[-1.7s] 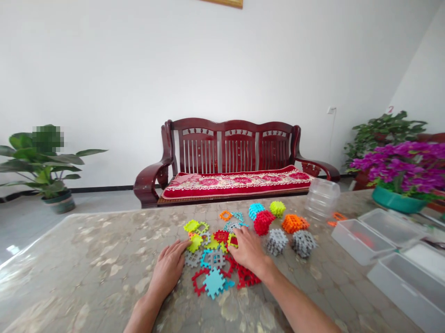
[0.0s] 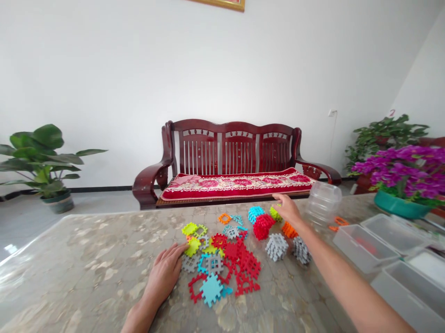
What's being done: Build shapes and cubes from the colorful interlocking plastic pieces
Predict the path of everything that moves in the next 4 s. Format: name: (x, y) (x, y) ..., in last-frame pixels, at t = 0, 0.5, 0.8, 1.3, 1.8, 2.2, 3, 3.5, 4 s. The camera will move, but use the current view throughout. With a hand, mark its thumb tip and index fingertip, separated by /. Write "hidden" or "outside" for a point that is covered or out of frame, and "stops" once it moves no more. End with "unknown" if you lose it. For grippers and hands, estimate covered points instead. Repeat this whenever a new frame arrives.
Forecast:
lime green solid square tile: (211, 249) (211, 249) (214, 246) (215, 246) (231, 248) (237, 250) (278, 203) (278, 206) hidden
right hand: (273, 206)/(270, 196) (215, 250)/(208, 236) (221, 250)/(211, 239) (217, 250)/(210, 245) (239, 245)/(229, 245) (239, 255)/(234, 238) (275, 208)/(279, 198) (278, 207)/(282, 200) (226, 251)/(219, 237)

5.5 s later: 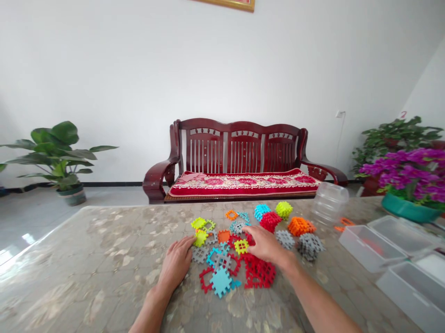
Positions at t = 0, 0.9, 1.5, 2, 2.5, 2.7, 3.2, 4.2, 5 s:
lime green lattice tile: (241, 247) (273, 202) (282, 203) hidden hidden hidden hidden hidden hidden
red solid square tile: (248, 249) (248, 249) (248, 249) (248, 249) (244, 253) (243, 252) (247, 251) (256, 255) (267, 228)
left hand: (188, 250)/(196, 240) (187, 250)/(196, 240) (188, 250)/(196, 240) (188, 251)/(197, 239) (189, 252)/(197, 239) (189, 251)/(197, 238) (188, 257)/(195, 244) (189, 259)/(197, 249) (189, 259)/(197, 249)
right hand: (251, 249)/(239, 232) (270, 207)/(272, 198) (281, 203)/(289, 203) (254, 248)/(251, 235) (245, 258)/(241, 243) (246, 260)/(241, 242) (248, 258)/(249, 239) (258, 259)/(253, 239) (263, 234)/(268, 213)

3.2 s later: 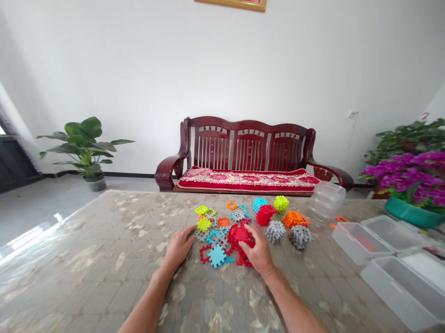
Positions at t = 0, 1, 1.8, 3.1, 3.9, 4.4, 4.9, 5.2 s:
red solid square tile: (242, 235) (250, 239) (262, 217) (262, 210) (264, 210) stops
right hand: (243, 241)/(245, 226) (252, 243)/(249, 226) (258, 222)/(264, 205) (264, 212)/(263, 206) unknown

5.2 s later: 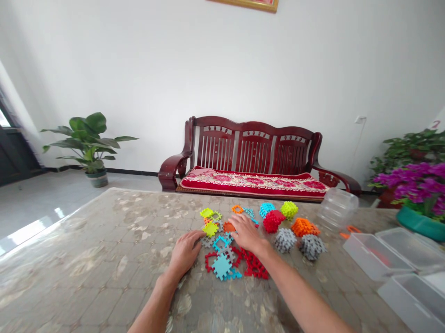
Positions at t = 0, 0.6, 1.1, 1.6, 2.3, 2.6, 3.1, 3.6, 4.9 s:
orange solid square tile: (229, 227) (229, 228) (230, 224) (231, 222) (229, 223) (235, 217) (240, 224) (237, 226) (316, 223)
left hand: (197, 244)/(206, 236) (197, 243)/(206, 236) (197, 243)/(206, 236) (198, 242)/(206, 230) (220, 252)/(226, 242) (220, 252)/(225, 242) (196, 234)/(199, 226) (196, 236)/(200, 229) (196, 237)/(200, 232)
right hand: (234, 233)/(228, 222) (232, 231)/(227, 231) (235, 227)/(229, 226) (233, 226)/(230, 225) (230, 226)/(228, 224) (238, 220)/(233, 217) (251, 230)/(243, 220) (234, 231)/(238, 221) (316, 230)/(317, 217)

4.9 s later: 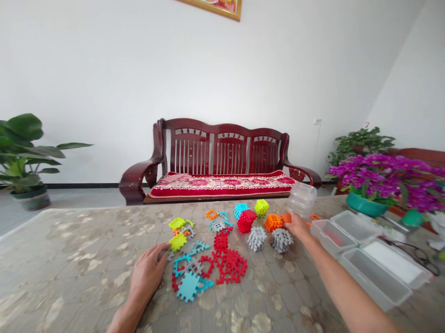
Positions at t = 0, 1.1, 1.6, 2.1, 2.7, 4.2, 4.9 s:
orange open frame tile: (212, 215) (212, 215) (209, 214) (209, 214) (222, 238) (264, 208) (274, 217)
right hand: (286, 223)/(286, 212) (265, 206)/(257, 203) (211, 220)/(208, 217) (211, 218)/(207, 215) (225, 226)/(217, 227) (261, 214)/(264, 205) (275, 218)/(279, 214)

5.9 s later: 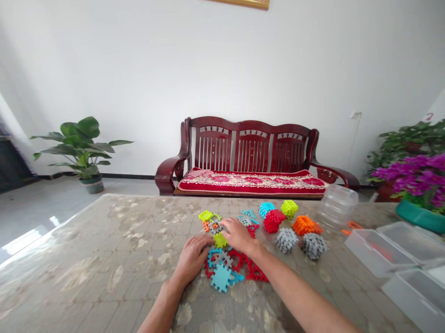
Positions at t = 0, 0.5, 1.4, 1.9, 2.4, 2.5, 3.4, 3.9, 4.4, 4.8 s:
lime green solid square tile: (220, 240) (225, 240) hidden hidden (231, 239) stops
gray open frame tile: (215, 227) (215, 227) (215, 237) (213, 229) (225, 228) (233, 228) (245, 244) (249, 241) (252, 242) (271, 228)
right hand: (224, 232)/(217, 225) (228, 230)/(224, 231) (221, 242)/(218, 236) (217, 233)/(214, 234) (232, 232)/(227, 234) (240, 236)/(234, 237) (241, 253)/(246, 235) (250, 248)/(249, 234) (252, 248)/(253, 235) (270, 235)/(271, 223)

